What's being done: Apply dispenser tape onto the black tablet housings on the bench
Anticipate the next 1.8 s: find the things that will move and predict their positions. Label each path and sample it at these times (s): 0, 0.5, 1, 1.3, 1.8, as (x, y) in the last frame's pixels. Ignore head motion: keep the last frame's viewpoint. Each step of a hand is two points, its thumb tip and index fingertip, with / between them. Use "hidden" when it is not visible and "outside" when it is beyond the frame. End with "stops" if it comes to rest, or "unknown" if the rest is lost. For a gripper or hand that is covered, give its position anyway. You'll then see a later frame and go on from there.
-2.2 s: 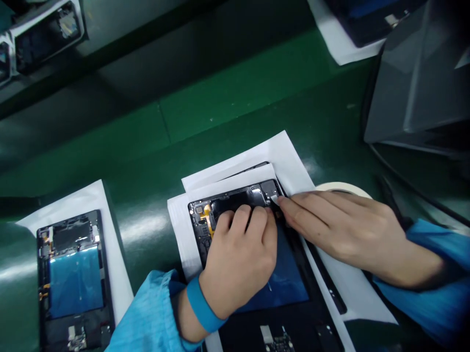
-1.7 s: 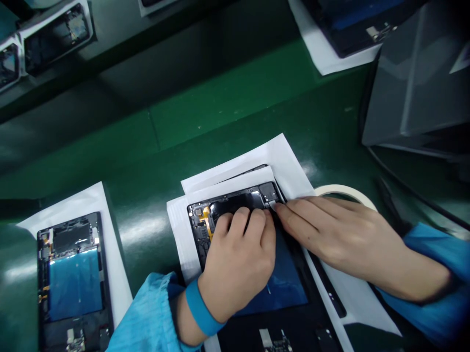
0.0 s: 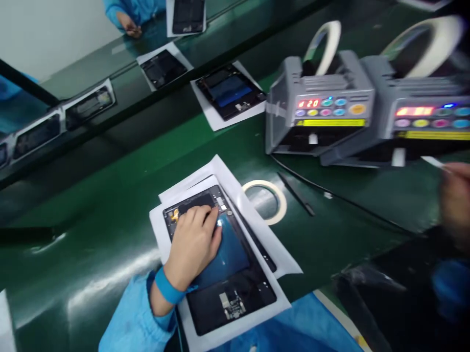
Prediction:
white tape strip: (208, 187) (144, 210) (87, 225) (82, 231) (103, 231)
left hand: (215, 225)/(215, 210) (176, 239)/(176, 222) (177, 240)/(180, 225) (177, 240)/(179, 225) (167, 242)/(160, 234)

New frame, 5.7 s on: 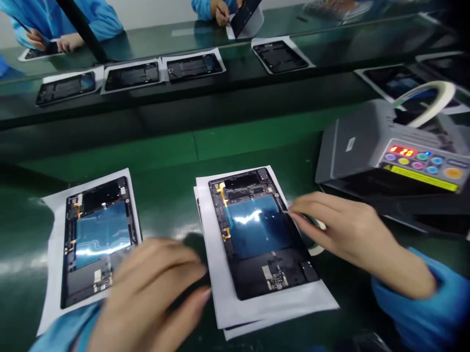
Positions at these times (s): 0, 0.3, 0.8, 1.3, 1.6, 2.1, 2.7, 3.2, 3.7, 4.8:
short white tape piece: (286, 211) (271, 192) (277, 214) (279, 209) (278, 207) (274, 206) (275, 209) (274, 208) (274, 210) (265, 186)
left hand: (217, 277)/(214, 264) (264, 213)/(254, 214) (266, 210)/(256, 207) (264, 200)/(262, 203) (267, 200)/(266, 203) (266, 200)/(263, 204) (269, 202)/(267, 205) (270, 198)/(267, 203) (266, 205)/(265, 199) (264, 207)/(262, 205)
right hand: (300, 212)/(294, 210) (276, 193)/(272, 186) (280, 214)/(275, 204) (281, 210)/(277, 200) (281, 208)/(276, 197) (276, 206)/(270, 194) (277, 208)/(270, 195) (276, 209)/(269, 195) (276, 210)/(270, 194) (272, 195)/(272, 188)

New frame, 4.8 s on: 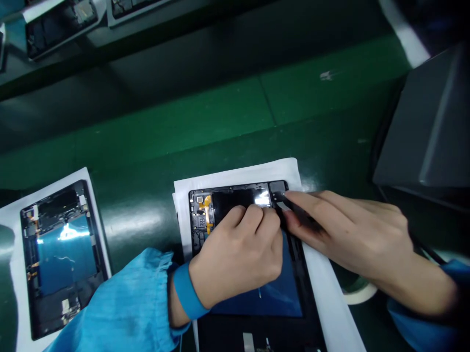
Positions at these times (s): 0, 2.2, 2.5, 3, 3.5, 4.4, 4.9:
black tablet housing on white paper: (253, 279) (253, 279) (253, 279) (253, 279) (253, 279) (261, 313) (44, 293)
short white tape piece: (278, 197) (281, 223) stops
white tape strip: hidden hidden (178, 221) (167, 216) (180, 218) outside outside
left hand: (275, 233)/(270, 222) (204, 244)/(198, 214) (211, 247)/(207, 215) (210, 246)/(208, 213) (209, 246)/(206, 214) (196, 211)/(198, 206) outside

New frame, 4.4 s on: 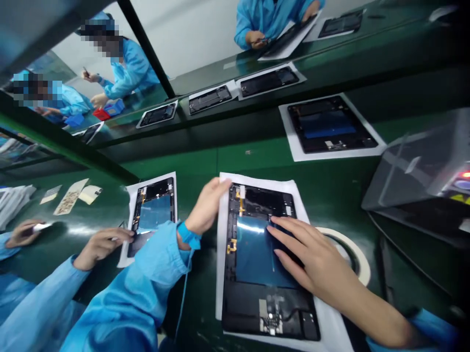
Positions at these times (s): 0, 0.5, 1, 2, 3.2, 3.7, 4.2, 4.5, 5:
black tablet housing on white paper: (268, 256) (151, 221) (153, 215) stops
black tablet housing on white paper: (329, 124) (329, 124) (329, 124) (271, 262) (276, 261) stops
short white tape piece: hidden hidden hidden outside outside (398, 223) (342, 230) (300, 227) (312, 231)
left hand: (241, 187)/(240, 192) (144, 185)/(148, 187) (194, 248)/(199, 238) (195, 234)/(201, 228) (285, 235)/(281, 232) (284, 233)/(283, 229) (286, 234)/(281, 231) (295, 229)/(282, 228) (301, 223)/(288, 227)
right hand: (279, 249)/(269, 233) (303, 247)/(289, 230) (306, 167)/(316, 164) (273, 331)/(269, 329) unknown

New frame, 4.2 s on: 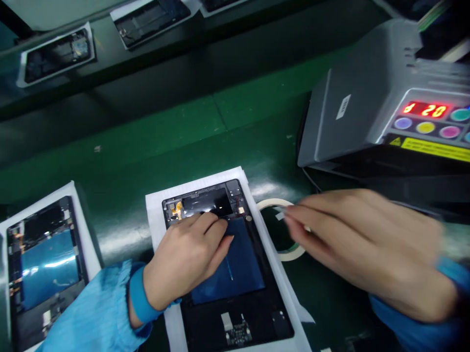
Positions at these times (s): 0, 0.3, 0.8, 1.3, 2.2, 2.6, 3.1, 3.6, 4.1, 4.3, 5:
short white tape piece: (281, 212) (242, 217) (254, 220) (250, 223) (244, 235) (245, 230) (244, 230) (240, 232) (238, 241) (241, 241) (233, 201)
left hand: (229, 236)/(224, 229) (237, 222)/(226, 224) (241, 213)/(231, 221) (242, 212)/(240, 217) (231, 211)/(235, 217) (233, 212)/(236, 217) (234, 213)/(237, 218) (232, 211)/(236, 215) (232, 215)/(229, 224) stops
right hand: (292, 217)/(290, 215) (248, 212)/(242, 203) (257, 215)/(241, 204) (256, 218)/(240, 202) (250, 228)/(241, 211) (250, 223)/(242, 204) (250, 223)/(242, 205) (247, 225)/(241, 206) (244, 235)/(240, 214) (247, 230)/(242, 213) (240, 207)/(241, 202)

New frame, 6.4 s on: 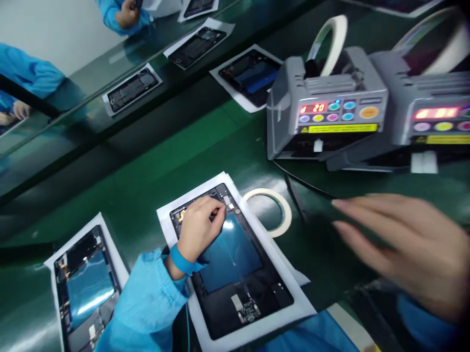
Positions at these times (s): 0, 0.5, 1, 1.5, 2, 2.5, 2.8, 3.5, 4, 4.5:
black tablet housing on white paper: (229, 257) (229, 257) (229, 257) (229, 257) (229, 257) (229, 257) (229, 257) (185, 275) (79, 306) (79, 306)
white tape strip: (424, 162) (404, 157) (264, 198) (176, 223) (180, 222) (183, 223) (185, 225) hidden hidden hidden
left hand: (217, 209)/(220, 215) (215, 211)/(217, 214) (188, 246)/(183, 230) (191, 247)/(187, 227) (191, 248)/(187, 228) (192, 248)/(187, 231) (169, 231)/(162, 223) (125, 268)/(132, 254) (96, 303)/(89, 285) (168, 286)/(176, 278)
right hand: (326, 214)/(319, 202) (400, 162)/(407, 162) unknown

